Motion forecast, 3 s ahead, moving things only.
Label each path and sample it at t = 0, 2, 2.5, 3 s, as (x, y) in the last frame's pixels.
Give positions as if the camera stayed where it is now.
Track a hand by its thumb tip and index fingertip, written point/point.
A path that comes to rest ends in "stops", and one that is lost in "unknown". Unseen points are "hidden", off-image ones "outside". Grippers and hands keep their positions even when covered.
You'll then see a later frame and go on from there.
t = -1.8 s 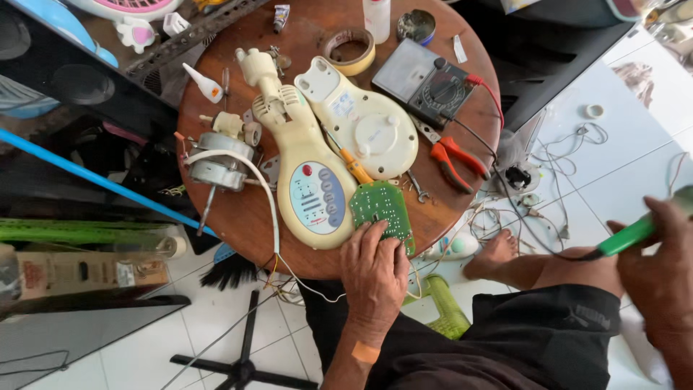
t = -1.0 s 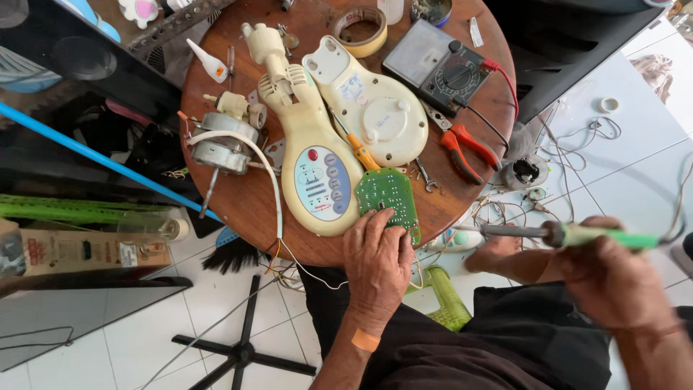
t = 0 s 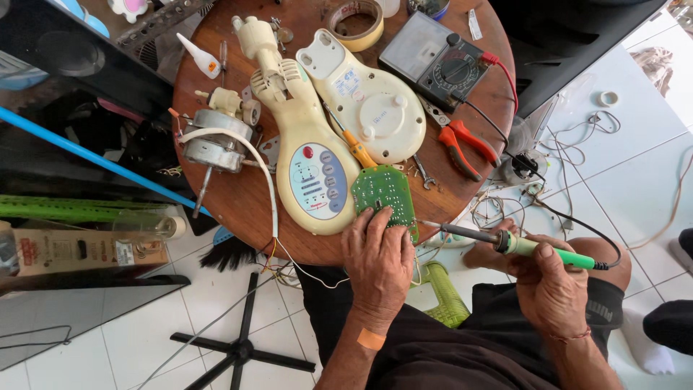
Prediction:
green circuit board: (386, 203) (407, 190) (421, 192) (421, 192)
left hand: (404, 229)/(402, 230) (389, 256)/(382, 249) (238, 387)/(234, 381) (240, 350)/(234, 344)

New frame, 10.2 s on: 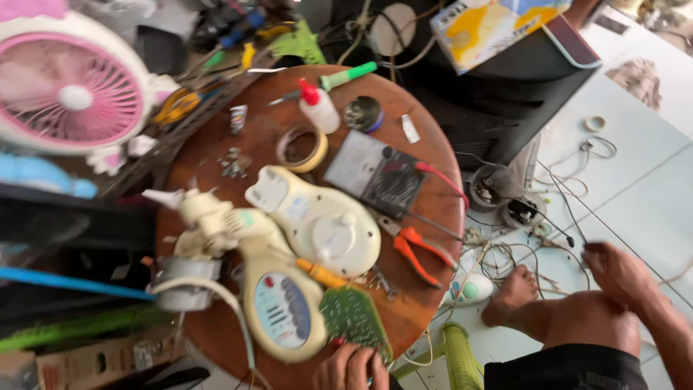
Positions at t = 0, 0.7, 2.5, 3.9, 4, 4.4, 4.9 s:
green-handled soldering iron: (328, 82) (328, 82) (429, 24) outside outside outside outside
green circuit board: (355, 323) (336, 341) (348, 325) (340, 334) stops
left hand: (372, 352)/(369, 348) (360, 373)/(357, 374) (359, 363)/(365, 353) (366, 366)/(359, 359) (362, 368)/(361, 361) (365, 363)/(361, 364) (363, 363)/(358, 366)
right hand: (583, 253)/(585, 247) (352, 295)/(349, 278) (448, 48)/(426, 46) outside outside outside outside

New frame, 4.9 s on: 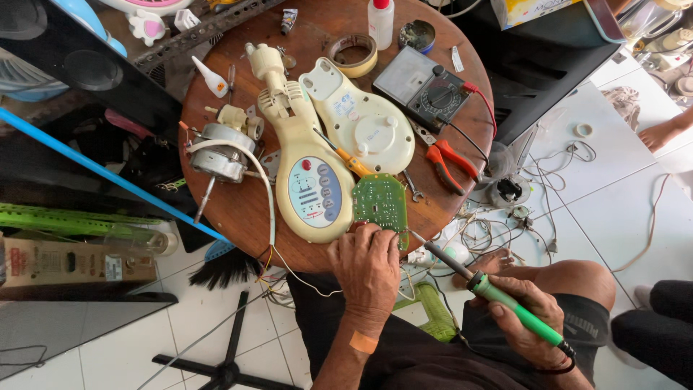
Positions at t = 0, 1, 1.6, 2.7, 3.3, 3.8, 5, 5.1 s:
green-handled soldering iron: (485, 288) (479, 282) (481, 284) (465, 295) stops
right hand: (492, 303)/(492, 279) (490, 296)/(485, 276) (489, 297)/(485, 276) (469, 317)/(466, 298) (466, 317)/(466, 298) (465, 319)/(466, 298) (467, 316)/(468, 295) (462, 314)/(466, 292)

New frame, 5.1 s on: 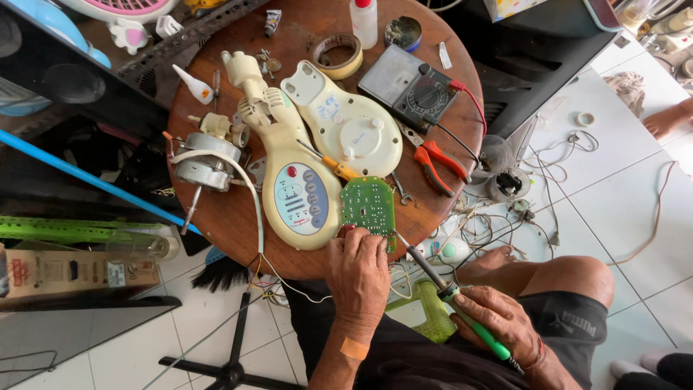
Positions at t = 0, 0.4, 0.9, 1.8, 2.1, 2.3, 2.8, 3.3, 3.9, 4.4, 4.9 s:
green-handled soldering iron: (453, 296) (452, 298) (465, 300) (465, 296) (462, 295) (462, 293) (460, 290) (459, 288) (458, 288) (456, 291) (463, 285)
right hand: (453, 318)/(455, 296) (452, 319)/(453, 297) (467, 327)/(474, 299) (473, 322)/(471, 292) (467, 319)/(468, 291) (468, 318)/(469, 291) (467, 314)/(466, 287) (467, 311)/(466, 285) (465, 311)/(463, 285) (460, 314)/(462, 286) (472, 302)/(466, 280)

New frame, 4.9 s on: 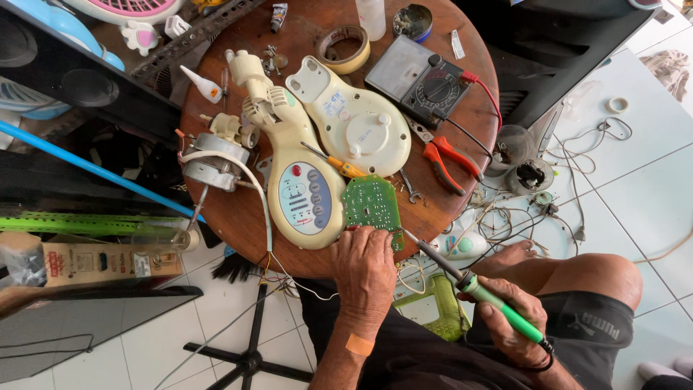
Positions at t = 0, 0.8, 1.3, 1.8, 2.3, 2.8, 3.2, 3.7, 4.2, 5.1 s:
green-handled soldering iron: (473, 287) (471, 290) (472, 291) (472, 290) (477, 294) (474, 293) (473, 293) (468, 295) (466, 294) (464, 300)
right hand: (482, 305)/(477, 281) (481, 310)/(477, 285) (483, 311)/(479, 284) (483, 310)/(479, 283) (489, 314)/(484, 287) (484, 314)/(483, 288) (486, 312)/(481, 287) (473, 318)/(475, 291) (467, 316)/(471, 292) (468, 321)/(471, 298)

